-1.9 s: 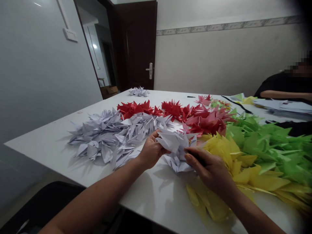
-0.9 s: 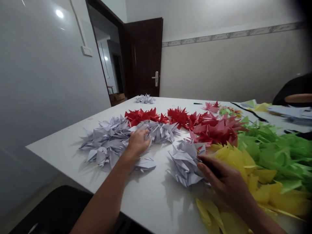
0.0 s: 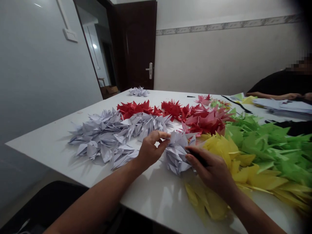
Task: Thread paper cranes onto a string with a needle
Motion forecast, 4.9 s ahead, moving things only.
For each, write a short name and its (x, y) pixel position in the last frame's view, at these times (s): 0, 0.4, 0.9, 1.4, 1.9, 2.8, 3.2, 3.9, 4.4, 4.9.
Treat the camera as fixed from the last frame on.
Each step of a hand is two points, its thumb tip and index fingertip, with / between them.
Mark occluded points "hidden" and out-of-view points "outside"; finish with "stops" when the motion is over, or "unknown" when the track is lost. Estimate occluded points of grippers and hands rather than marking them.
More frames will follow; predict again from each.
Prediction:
black pen-like needle tool: (197, 156) (192, 159) (194, 161) (199, 154) (196, 156) stops
white paper crane: (172, 140) (178, 145) (182, 152) (172, 135) (173, 139) (171, 148) (171, 148) hidden hidden hidden
white paper crane: hidden hidden hidden hidden hidden (147, 129) (151, 123) (178, 149) (168, 138) (174, 145)
left hand: (168, 141)/(170, 138) (172, 147)/(176, 145) (180, 160)/(189, 161) (164, 134)/(159, 128) (168, 138)/(163, 131) (145, 136)/(147, 126) (150, 126)/(150, 119) (175, 153)/(183, 148) (167, 136)/(163, 129) (167, 136)/(166, 132)
right hand: (189, 156)/(185, 150) (184, 159)/(178, 153) (183, 158)/(178, 158) (189, 153)/(186, 148) (186, 155)/(182, 150) (185, 157)/(182, 151) (187, 156)/(182, 148) (185, 157)/(180, 149) (185, 157)/(182, 149) (186, 156)/(184, 148)

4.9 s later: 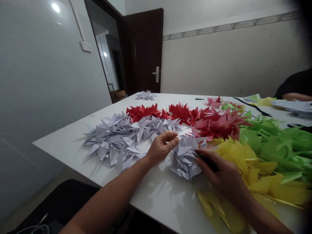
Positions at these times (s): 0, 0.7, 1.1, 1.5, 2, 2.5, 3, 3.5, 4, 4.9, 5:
white paper crane: hidden hidden (172, 130) (188, 146) (191, 146) (192, 148) (189, 145) (188, 143) (187, 146) hidden hidden

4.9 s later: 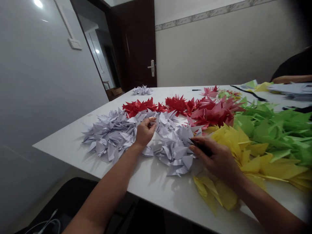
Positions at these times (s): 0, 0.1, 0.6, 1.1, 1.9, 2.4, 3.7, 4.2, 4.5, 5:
white paper crane: (156, 122) (157, 120) (177, 133) (183, 133) (182, 132) (186, 133) (179, 131) (181, 133) hidden hidden
left hand: (156, 125)/(157, 120) (156, 122)/(155, 117) (174, 135)/(173, 127) (174, 135)/(173, 127) (172, 134)/(171, 127) (179, 139)/(177, 132) (173, 128)/(169, 130) (170, 127)/(168, 124) (160, 124)/(161, 121) (164, 113)/(165, 113)

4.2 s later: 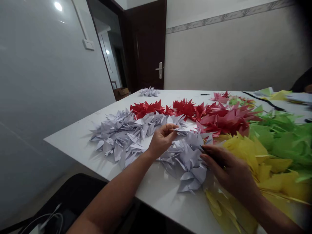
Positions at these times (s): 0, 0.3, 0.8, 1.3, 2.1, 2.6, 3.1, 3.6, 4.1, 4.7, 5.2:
black pen-like needle tool: (213, 156) (216, 157) (219, 159) (215, 163) (210, 157) (215, 158) (212, 151) (212, 155) stops
white paper crane: hidden hidden (174, 117) (192, 137) (201, 141) (207, 145) (187, 132) (183, 131) (191, 142) hidden hidden
white paper crane: hidden hidden hidden hidden hidden hidden hidden hidden (158, 122) (167, 122) (187, 134)
left hand: (182, 133)/(179, 129) (170, 128)/(170, 125) (174, 118)/(175, 117) (190, 134)/(189, 132) (193, 139)/(194, 137) (199, 145)/(200, 144) (191, 131)/(189, 130) (184, 130)/(182, 130) (159, 126)/(161, 124) (162, 124)/(166, 118) (186, 137)/(192, 118)
right hand: (203, 157)/(202, 149) (204, 156)/(202, 149) (207, 157)/(204, 149) (205, 161)/(203, 152) (203, 156)/(200, 152) (203, 154)/(203, 156) (209, 153)/(207, 148) (205, 156)/(204, 150) (203, 158)/(203, 151) stops

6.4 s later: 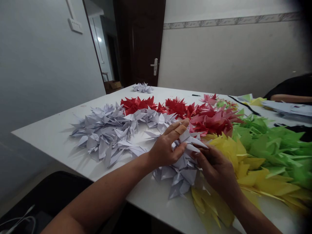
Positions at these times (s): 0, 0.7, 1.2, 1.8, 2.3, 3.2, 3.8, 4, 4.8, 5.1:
black pen-like needle tool: (203, 152) (203, 147) (198, 151) (197, 153) (198, 153) (198, 156) (199, 154) (199, 152) (197, 151) (199, 150)
white paper crane: (191, 140) (179, 131) (181, 134) (181, 140) hidden hidden hidden hidden hidden hidden
white paper crane: hidden hidden hidden hidden hidden (148, 116) (179, 127) (188, 133) (181, 130) (187, 137)
left hand: (185, 144)/(193, 121) (180, 135)/(178, 117) (183, 137)/(179, 121) (165, 122)/(166, 117) (141, 126)/(140, 129) (142, 123)/(147, 115) (183, 132)/(176, 132) (192, 142)/(182, 138) (182, 131)/(175, 134) (188, 138)/(184, 139)
right hand: (194, 152)/(192, 146) (199, 151)/(198, 145) (194, 152)/(192, 147) (191, 156)/(190, 149) (190, 157)/(189, 149) (190, 157)/(188, 150) (192, 156)/(191, 148) (193, 155)/(191, 148) stops

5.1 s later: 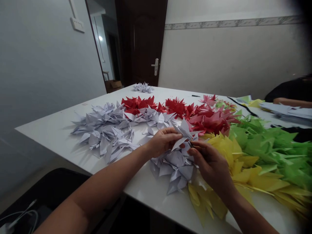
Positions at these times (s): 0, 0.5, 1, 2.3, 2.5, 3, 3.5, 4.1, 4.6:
white paper crane: (184, 135) (181, 125) (179, 139) hidden hidden hidden hidden hidden hidden
white paper crane: hidden hidden (144, 118) (188, 135) (189, 138) (181, 132) (178, 136) hidden hidden
left hand: (185, 136)/(182, 137) (180, 131)/(176, 127) (147, 122)/(144, 121) (185, 141)/(190, 138) (186, 143)/(191, 142) (179, 128)/(171, 126) (174, 123)/(170, 122) (149, 127)/(157, 122) (149, 131)/(154, 130)

